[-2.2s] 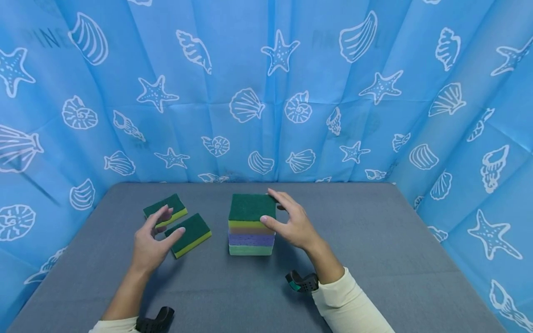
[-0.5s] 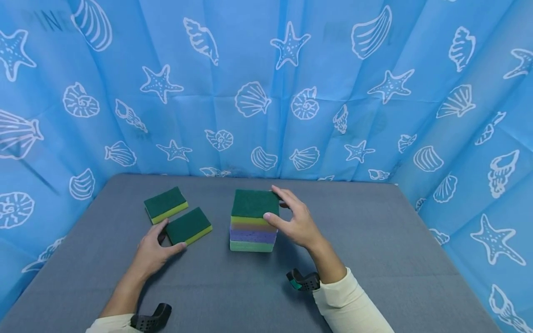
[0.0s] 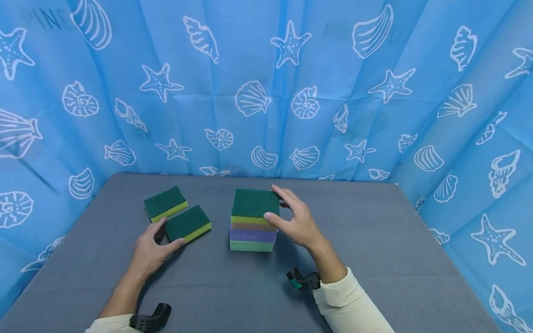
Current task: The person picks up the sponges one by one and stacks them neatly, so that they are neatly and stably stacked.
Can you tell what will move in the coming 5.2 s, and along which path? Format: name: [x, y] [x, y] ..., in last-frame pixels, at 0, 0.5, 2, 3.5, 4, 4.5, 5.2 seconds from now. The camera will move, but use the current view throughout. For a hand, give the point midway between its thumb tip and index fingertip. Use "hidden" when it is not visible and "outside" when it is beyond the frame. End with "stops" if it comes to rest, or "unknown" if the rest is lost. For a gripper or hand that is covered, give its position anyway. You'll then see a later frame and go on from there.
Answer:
yellow sponge with green top: [188, 225] [189, 221] [189, 205] [223, 193] [235, 193] [245, 195] [254, 197]
left hand: [179, 227] [179, 223] [178, 207] [211, 192] [222, 191] [234, 191] [244, 191]

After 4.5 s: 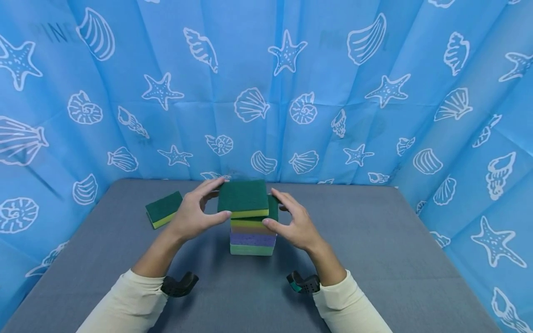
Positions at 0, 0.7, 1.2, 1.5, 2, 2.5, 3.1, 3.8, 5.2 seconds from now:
yellow sponge with green top: [243, 199] [253, 201] stops
left hand: [233, 195] [243, 194] [246, 194] [246, 194] [247, 194] [246, 194] [248, 194] [243, 192] [162, 183]
right hand: [273, 205] [273, 205] [272, 205] [272, 205] [273, 205] [283, 193] [277, 189] [276, 192] [276, 194]

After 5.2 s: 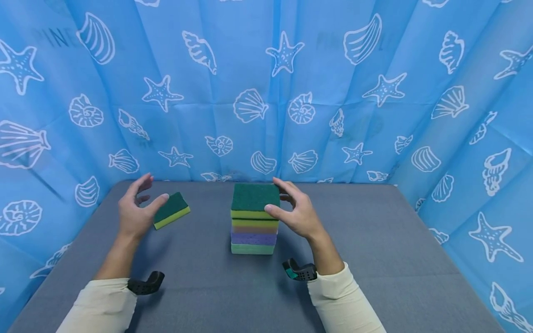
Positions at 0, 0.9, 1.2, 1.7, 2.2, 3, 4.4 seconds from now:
yellow sponge with green top: [171, 210] [171, 210] [171, 210] [171, 210] [170, 208] [170, 209] [182, 198]
left hand: [163, 184] [157, 196] [158, 201] [159, 208] [161, 211] [159, 213] [170, 199]

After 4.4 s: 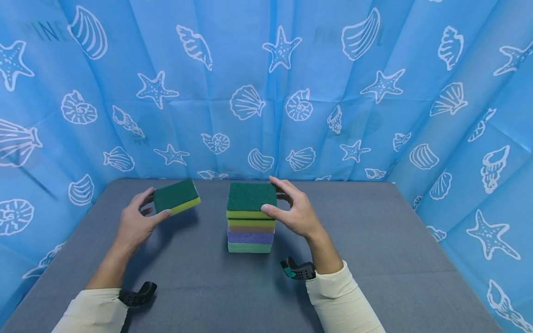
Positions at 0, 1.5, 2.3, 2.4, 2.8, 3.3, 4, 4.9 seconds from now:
yellow sponge with green top: [177, 197] [199, 186] [217, 184] [219, 184] [228, 185] [241, 189] [249, 191] [252, 191]
left hand: [166, 198] [186, 187] [203, 184] [206, 184] [216, 183] [231, 185] [238, 186] [243, 187]

